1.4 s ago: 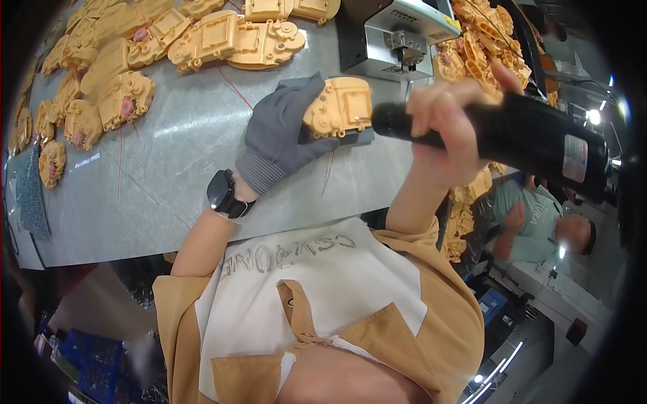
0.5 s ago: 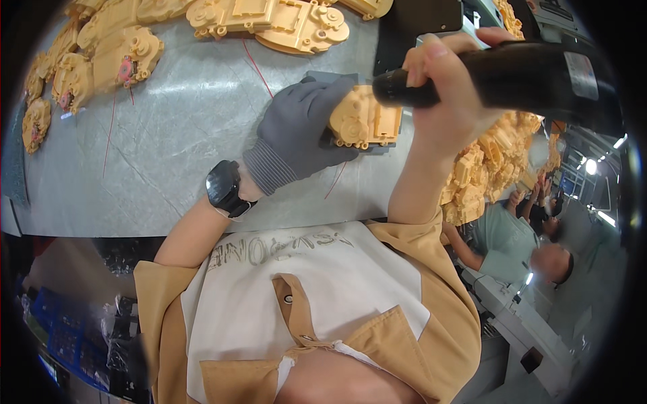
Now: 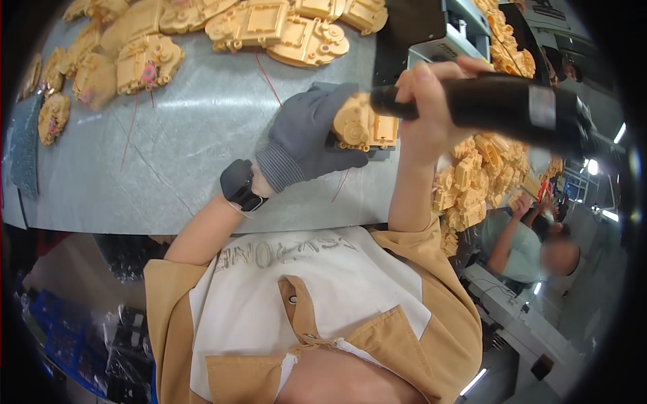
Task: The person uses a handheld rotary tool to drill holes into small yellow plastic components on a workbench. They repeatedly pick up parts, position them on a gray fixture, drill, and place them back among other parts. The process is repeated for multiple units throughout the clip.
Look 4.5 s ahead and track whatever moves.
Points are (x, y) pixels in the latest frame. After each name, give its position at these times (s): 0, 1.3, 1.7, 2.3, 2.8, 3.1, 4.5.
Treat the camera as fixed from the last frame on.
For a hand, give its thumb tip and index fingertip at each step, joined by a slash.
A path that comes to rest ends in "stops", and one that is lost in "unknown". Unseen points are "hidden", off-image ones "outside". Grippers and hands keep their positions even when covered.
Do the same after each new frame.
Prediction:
black electric rotary driver: (480, 104) (480, 196) (477, 214) (471, 208) (465, 190) (453, 181) (479, 268)
yellow plastic housing: (149, 64) (149, 64) (181, 110) (366, 112) (373, 109) (375, 107) (387, 137)
gray fixture block: (361, 138) (361, 138) (361, 138) (361, 138) (393, 147) (395, 142) (373, 144)
left hand: (355, 144)/(358, 82) (58, 226)/(41, 210) (189, 114)/(182, 62) (364, 108)/(350, 70) (366, 133)/(377, 90) (375, 131)/(385, 86) (386, 170)/(420, 116)
right hand: (420, 63)/(462, 50) (476, 178)/(494, 165) (474, 194)/(490, 184) (468, 192)/(483, 181) (458, 171)/(473, 164) (443, 160)/(457, 151) (503, 300)/(525, 296)

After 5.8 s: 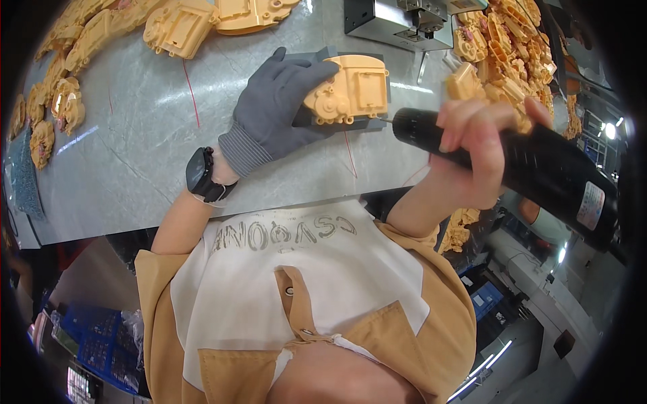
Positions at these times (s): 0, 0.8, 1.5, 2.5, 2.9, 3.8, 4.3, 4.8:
black electric rotary driver: (511, 160) (505, 120) (534, 146) (545, 52) (521, 10) (460, 134) (451, 141) (533, 19)
right hand: (486, 123)/(532, 83) (459, 99)/(500, 72) (510, 64)/(543, 57) (518, 6)/(557, 16) outside (375, 97)/(458, 50) (352, 107)/(432, 74) outside

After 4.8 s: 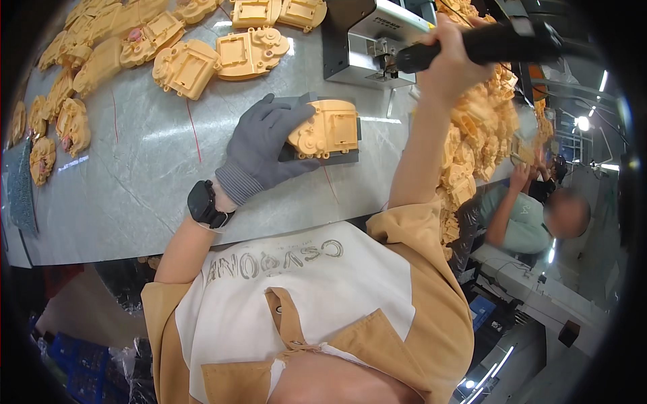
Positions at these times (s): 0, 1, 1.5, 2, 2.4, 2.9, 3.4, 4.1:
black electric rotary driver: (480, 45) (424, 69) (418, 71) (413, 84) (556, 285) (514, 322) (486, 341) (427, 153)
yellow plastic housing: (323, 128) (322, 130) (322, 129) (320, 136) (310, 122) (123, 291) hidden hidden
yellow plastic housing: (186, 68) (186, 68) (186, 68) (186, 68) (186, 68) (186, 68) (186, 68) (202, 123)
left hand: (313, 160)/(315, 110) (314, 158)/(307, 98) (309, 160)/(309, 99) (316, 164)/(303, 105) (301, 119)/(289, 83) (103, 284)/(106, 274) (206, 97)/(194, 39) (221, 153)/(177, 76)
right hand: (440, 22)/(472, 19) (368, 47)/(407, 22) (367, 50)/(414, 24) (356, 60)/(408, 45) (525, 327)/(558, 300) (550, 355)/(554, 337) (556, 353)/(541, 356) (402, 131)/(429, 125)

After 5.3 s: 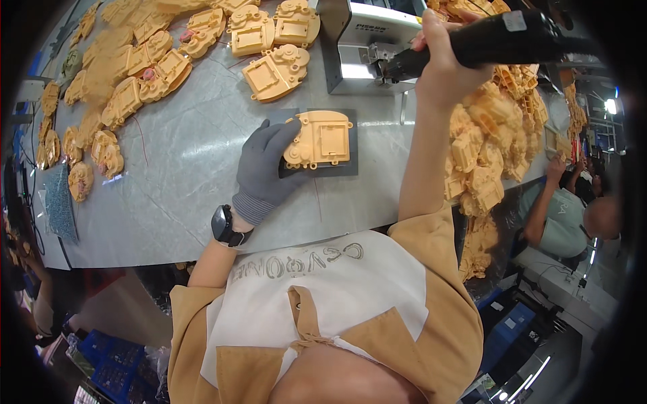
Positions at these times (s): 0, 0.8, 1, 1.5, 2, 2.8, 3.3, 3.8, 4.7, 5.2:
black electric rotary driver: (473, 45) (451, 164) (445, 157) (415, 146) (494, 55) (388, 167) (354, 161) (494, 56) (384, 77) (389, 105)
left hand: (305, 169)/(298, 124) (312, 170)/(306, 118) (313, 170)/(307, 118) (316, 170)/(309, 119) (318, 169)/(309, 120) (318, 169)/(310, 117) (316, 162)/(309, 118) (320, 167)/(312, 120) (320, 168)/(303, 113) (306, 162)/(297, 132)
right hand: (426, 15)/(458, 12) (416, 145)/(459, 102) (398, 130)/(447, 97) (360, 126)/(400, 94) (453, 21)/(485, 16) (339, 155)/(402, 111) (300, 150)/(319, 114) (452, 22)/(484, 18) (329, 72)/(358, 26) (417, 81)/(433, 38)

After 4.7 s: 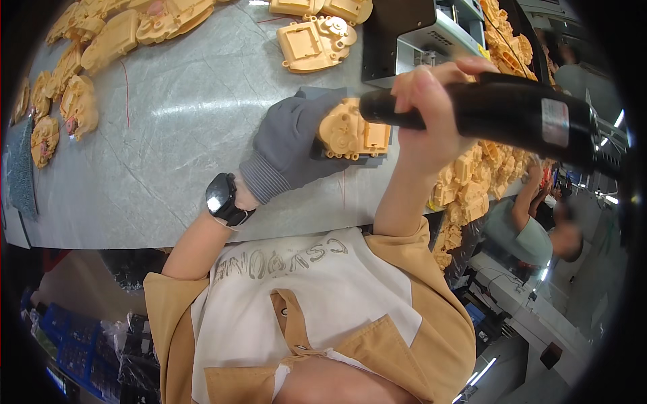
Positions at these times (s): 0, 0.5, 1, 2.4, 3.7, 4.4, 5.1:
black electric rotary driver: (480, 111) (464, 132) (471, 149) (486, 126) (471, 108) (504, 221) (490, 211)
yellow plastic housing: (355, 129) (355, 126) (355, 126) (351, 128) (355, 131) (366, 141) (409, 173)
gray fixture block: (349, 138) (349, 138) (349, 138) (349, 138) (349, 138) (363, 104) (337, 143)
left hand: (340, 160)/(344, 98) (338, 154)/(342, 120) (327, 149)/(336, 133) (343, 155)/(325, 86) (346, 152)/(339, 90) (352, 138)/(351, 91) (361, 170)/(393, 154)
right hand: (426, 79)/(472, 52) (503, 126)/(526, 98) (495, 139)/(527, 104) (451, 87)/(489, 70) (423, 74)/(471, 42) (527, 224)/(547, 209) (501, 198)/(517, 180)

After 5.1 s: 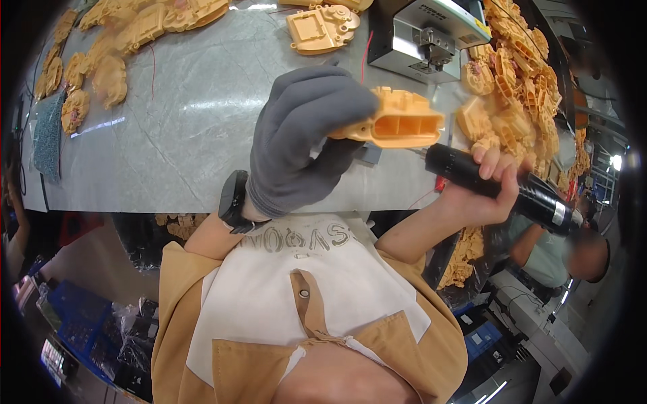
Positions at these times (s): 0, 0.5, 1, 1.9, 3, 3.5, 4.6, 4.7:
black electric rotary driver: (502, 188) (466, 174) (482, 192) (486, 217) (544, 112) (518, 72) (506, 157) (502, 154)
yellow plastic housing: (389, 118) (137, 230) hidden hidden hidden hidden hidden hidden
yellow plastic housing: (109, 81) (109, 81) (103, 79) (351, 109) (361, 112) (352, 109) (358, 109) (359, 109)
gray fixture block: (361, 141) (361, 141) (361, 141) (361, 141) (369, 120) (362, 113) stops
left hand: (349, 128)/(365, 94) (142, 238)/(133, 226) (97, 106)/(74, 98) (342, 92)/(367, 64) (370, 139)/(381, 82) (344, 139)/(355, 87) (344, 142)/(362, 90) (343, 141)/(363, 90)
right hand: (512, 171)/(529, 153) (442, 148)/(483, 127) (480, 179)/(504, 156) (491, 209)/(512, 188) (542, 88)/(553, 84) (482, 43)/(509, 40) (476, 131)/(517, 98) (471, 125)/(512, 100)

